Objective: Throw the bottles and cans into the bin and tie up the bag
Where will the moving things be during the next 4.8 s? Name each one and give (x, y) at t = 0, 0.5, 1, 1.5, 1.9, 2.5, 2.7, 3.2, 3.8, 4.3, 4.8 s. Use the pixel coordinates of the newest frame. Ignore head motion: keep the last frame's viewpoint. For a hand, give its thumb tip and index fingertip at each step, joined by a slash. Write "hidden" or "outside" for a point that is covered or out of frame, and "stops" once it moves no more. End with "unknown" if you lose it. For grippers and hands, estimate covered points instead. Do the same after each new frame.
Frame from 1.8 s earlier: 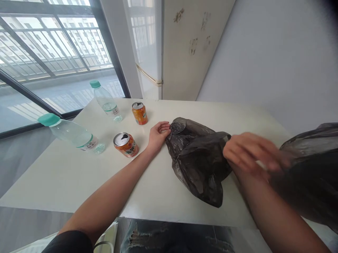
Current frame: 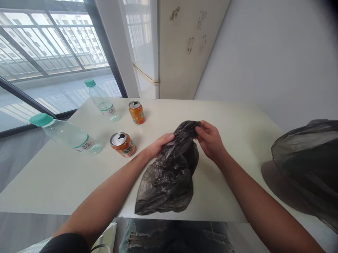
black plastic bag: (170, 172) (162, 168) (169, 177) (152, 190) (161, 168) (188, 145) (195, 145) (194, 147) (193, 147) (195, 150) (181, 191)
right hand: (195, 128)/(195, 130) (203, 122)/(205, 120) (207, 149)/(204, 150) (176, 151)/(174, 150) (203, 126)/(203, 126) (212, 121)/(211, 123) (221, 118)/(220, 120) (224, 121)/(219, 117) (222, 115)/(221, 127) (228, 116)/(229, 125) (177, 143)/(175, 145)

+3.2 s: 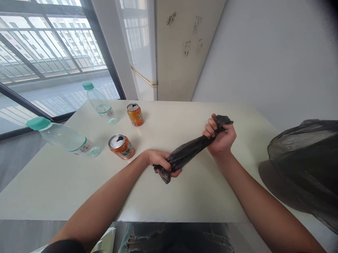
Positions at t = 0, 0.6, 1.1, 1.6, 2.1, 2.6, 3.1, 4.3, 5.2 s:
black plastic bag: (192, 148) (192, 148) (194, 151) (180, 192) (172, 195) (168, 196) (167, 186) (179, 146) (185, 142)
left hand: (171, 176)/(169, 175) (166, 177)/(178, 170) (168, 136)/(185, 135) (178, 148)/(188, 144) (181, 153)/(183, 152) (185, 157)/(175, 165) (185, 150)/(176, 160) (178, 138)/(179, 151) (178, 154)/(181, 152)
right hand: (221, 122)/(216, 118) (219, 116)/(218, 128) (225, 117)/(226, 125) (176, 144)/(174, 146) (177, 139)/(180, 143) (185, 132)/(185, 139) (184, 135)/(176, 141) (192, 137)/(189, 139) (194, 128)/(193, 127)

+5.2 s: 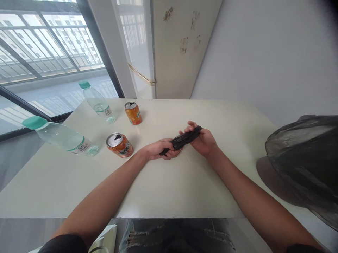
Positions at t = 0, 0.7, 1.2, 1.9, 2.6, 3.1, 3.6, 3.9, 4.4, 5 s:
black plastic bag: (183, 140) (174, 123) (184, 137) (173, 149) (176, 140) (182, 136) (177, 140) (176, 141) (178, 138) (180, 133)
left hand: (176, 152)/(179, 150) (170, 140)/(170, 139) (179, 151)/(176, 151) (179, 152)/(180, 155) (180, 150)/(177, 149) (183, 138)/(179, 141) (182, 141)/(176, 145) (179, 141)/(176, 146) (178, 138)/(176, 142) (177, 134)/(174, 134)
right hand: (192, 126)/(191, 125) (191, 131)/(177, 131) (182, 130)/(179, 130) (172, 146)/(173, 146) (176, 138)/(177, 138) (180, 131)/(181, 131) (178, 132)/(181, 139) (177, 134)/(181, 140) (180, 132)/(180, 137) (189, 124)/(186, 128)

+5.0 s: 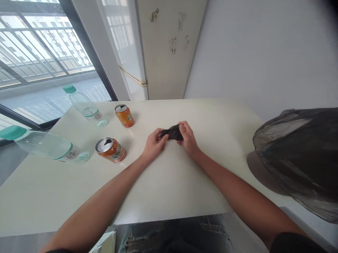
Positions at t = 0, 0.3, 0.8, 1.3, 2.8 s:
black plastic bag: (172, 133) (172, 131) (171, 129) (186, 157) (251, 162)
left hand: (169, 134)/(167, 135) (166, 131)/(165, 134) (156, 126)/(154, 131) (160, 128)/(157, 135) (163, 131)/(160, 137)
right hand: (180, 124)/(178, 128) (177, 129)/(179, 126) (179, 128)/(180, 126) (197, 157)/(196, 149) (259, 155)/(260, 151)

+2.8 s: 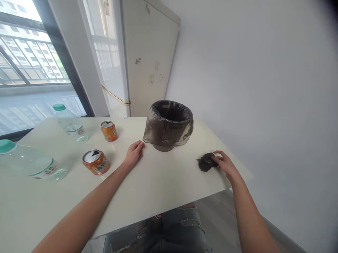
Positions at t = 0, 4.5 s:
black plastic bag: (208, 162) (192, 144)
right hand: (210, 156)/(212, 154) (179, 121)/(179, 120)

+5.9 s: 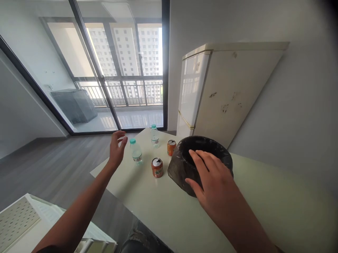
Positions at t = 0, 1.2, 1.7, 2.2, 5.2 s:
clear plastic bottle with green cap: (136, 152) (139, 152) (140, 151) (141, 150) (215, 156)
left hand: (127, 138)/(124, 134) (142, 143)/(140, 143) (142, 144)/(140, 143) (146, 151)/(139, 144) unknown
right hand: (191, 175)/(190, 154) (196, 178)/(189, 166) (195, 181)/(186, 170) (193, 184)/(184, 172) (192, 184)/(176, 171)

